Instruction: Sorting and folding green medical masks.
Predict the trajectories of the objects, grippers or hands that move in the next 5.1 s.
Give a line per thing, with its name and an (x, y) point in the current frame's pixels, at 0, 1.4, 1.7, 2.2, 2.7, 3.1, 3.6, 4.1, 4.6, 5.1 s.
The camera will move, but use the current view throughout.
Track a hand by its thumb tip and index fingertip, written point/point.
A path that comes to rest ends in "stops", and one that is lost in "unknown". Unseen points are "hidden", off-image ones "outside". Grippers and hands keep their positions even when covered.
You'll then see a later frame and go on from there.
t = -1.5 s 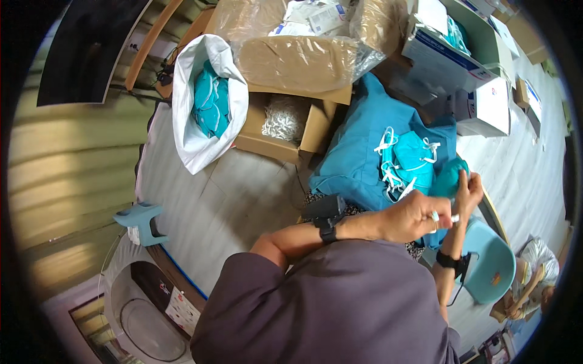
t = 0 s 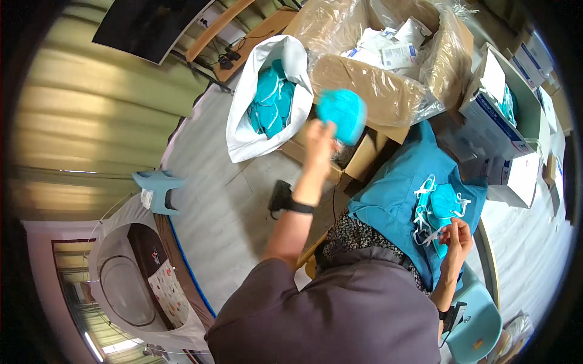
teal folded face mask: (445, 202) (502, 205) (516, 202) (507, 192) (516, 205) (466, 212) (464, 244) (473, 213) (462, 236) (464, 236)
left hand: (334, 123)/(332, 126) (487, 187)/(498, 182) (485, 213)/(486, 203) (484, 202)/(482, 204) (468, 169)/(474, 203) (470, 177)/(484, 191) (469, 225)/(461, 243) (464, 221)/(460, 227) (463, 224)/(464, 224) (470, 213)/(468, 219)
right hand: (455, 222)/(452, 220) (507, 220)/(508, 211) (519, 224)/(517, 218) (501, 216)/(491, 219) (500, 218)/(491, 219) (462, 214)/(455, 217) (473, 225)/(459, 218) (488, 231)/(485, 231) stops

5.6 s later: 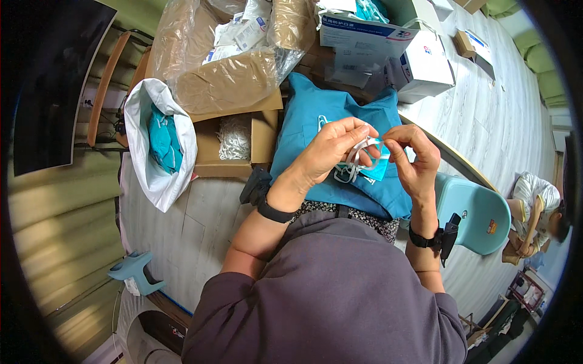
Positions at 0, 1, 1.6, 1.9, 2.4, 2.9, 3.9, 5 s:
teal folded face mask: (376, 159) (373, 159) (371, 164) (375, 169) (368, 165) (371, 164) (382, 191) (396, 191)
left hand: (366, 129)/(375, 136) (365, 132)/(372, 138) (372, 140)/(377, 145) (380, 163)/(369, 160) (366, 144)/(369, 152) (371, 153)/(367, 150) (366, 200)/(351, 209) (397, 159)/(400, 186)
right hand: (388, 141)/(391, 140) (378, 152)/(378, 140) (381, 146)/(380, 158) (376, 143)/(378, 161) (378, 140)/(370, 156) (375, 148)/(377, 157) (412, 174)/(432, 198) (409, 145)/(434, 167)

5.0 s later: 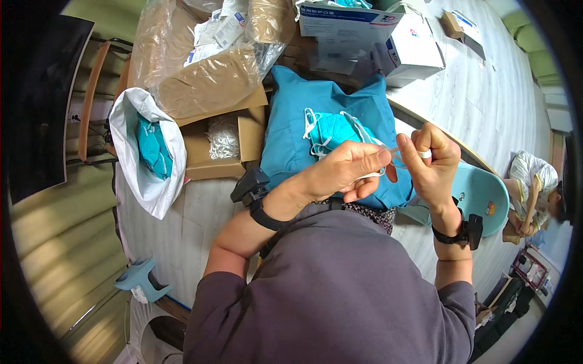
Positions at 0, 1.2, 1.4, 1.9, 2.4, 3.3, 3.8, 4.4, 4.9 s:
teal folded face mask: (387, 187) (387, 216) (361, 181) (359, 191) (335, 161) (341, 113) (344, 160) (363, 163) (363, 175)
left hand: (386, 154)/(392, 180) (362, 194)/(361, 208) (340, 164)/(352, 169) (262, 131)/(269, 129) (273, 126)/(276, 124) (356, 150)/(337, 119) (347, 153)/(349, 134) (327, 149)/(351, 133) (352, 157)/(362, 140)
right hand: (399, 137)/(427, 160) (445, 156)/(456, 171) (394, 172)/(424, 184) (371, 163)/(396, 178) (371, 129)/(384, 157) (372, 128)/(364, 152) (413, 107)/(396, 114) (398, 133)/(400, 140) (367, 152)/(361, 135)

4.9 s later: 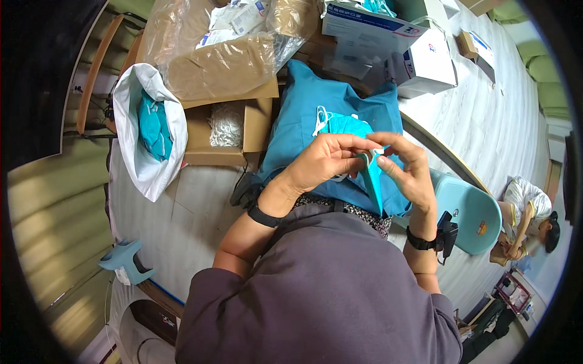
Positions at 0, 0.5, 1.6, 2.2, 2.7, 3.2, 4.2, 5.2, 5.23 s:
teal folded face mask: (373, 180) (374, 180) (356, 206) (319, 115) (349, 117) (344, 142) (329, 128) (336, 154) (344, 155)
left hand: (364, 161)/(376, 145) (367, 171)/(373, 151) (337, 193)/(340, 182) (290, 126)/(289, 111) (326, 131)/(329, 116) (329, 144)/(324, 148) (327, 142)/(315, 138) (317, 143)/(324, 136) (332, 152)/(336, 148)
right hand: (379, 158)/(376, 141) (376, 159)/(382, 157) (357, 169)/(359, 162) (399, 167)/(400, 159) (326, 147)/(334, 143) (400, 112)/(397, 122) (353, 138)/(354, 144) (337, 128)/(335, 141) (341, 121)/(338, 133)

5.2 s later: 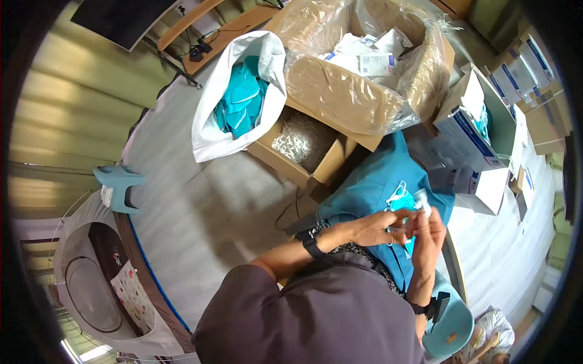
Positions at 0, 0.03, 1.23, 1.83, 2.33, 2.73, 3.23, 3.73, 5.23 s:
teal folded face mask: hidden hidden (406, 212) (436, 219) (466, 219) (463, 228) (424, 255) hidden (426, 285)
left hand: (401, 215)/(403, 211) (405, 226)/(404, 224) (392, 216)/(399, 197) (412, 215)/(411, 204) (428, 241)/(426, 238) (444, 219)/(433, 252) (448, 220)/(428, 256) (441, 247)/(426, 260) (391, 258)/(367, 265)
right hand: (422, 212)/(414, 220) (429, 210)/(420, 216) (409, 228)/(421, 222) (446, 229)/(445, 225) (471, 234)/(470, 226) (452, 233)/(448, 229) (441, 238)/(427, 232) (436, 239)/(440, 259) (464, 279)/(464, 297)

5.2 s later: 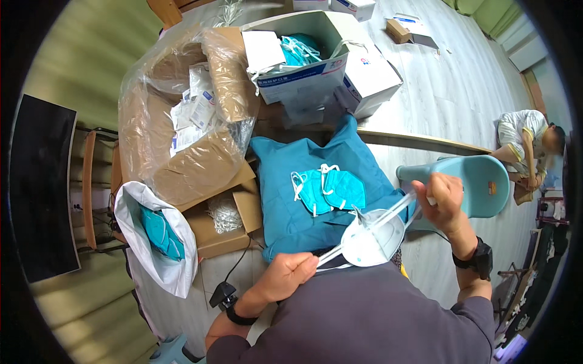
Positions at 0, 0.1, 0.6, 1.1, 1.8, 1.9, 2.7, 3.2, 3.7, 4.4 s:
teal folded face mask: (373, 237) (359, 236) (327, 235) (336, 238) (327, 221) (322, 217) (343, 210) (336, 205) (329, 203) (339, 223)
left hand: (314, 254)/(305, 274) (311, 245)/(306, 266) (305, 224)/(319, 225) (244, 204)/(255, 201) (268, 192)/(275, 194) (300, 205)/(299, 205) (337, 223)/(338, 212) (332, 210)/(315, 185) (329, 207)/(326, 209) (327, 213)/(323, 228)
right hand: (414, 183)/(433, 195) (394, 197)/(417, 203) (324, 245)/(349, 242) (336, 213)/(358, 222) (348, 183)/(357, 202) (349, 180)/(356, 201) (384, 180)/(379, 172) (370, 180)/(367, 175) (332, 212)/(332, 211) (372, 166)/(377, 170)

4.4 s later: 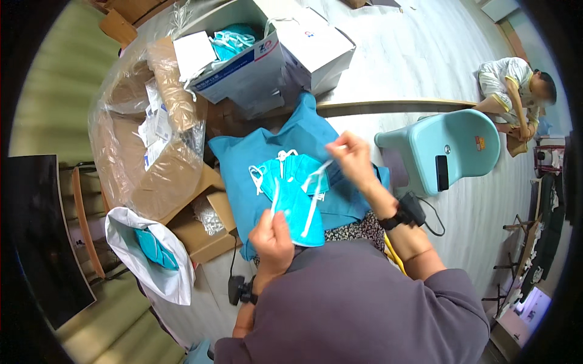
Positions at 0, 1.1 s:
teal folded face mask: (297, 215) (283, 199)
left hand: (276, 208)/(278, 224) (291, 205)/(290, 199)
right hand: (328, 145)/(335, 148) (294, 218)/(300, 217)

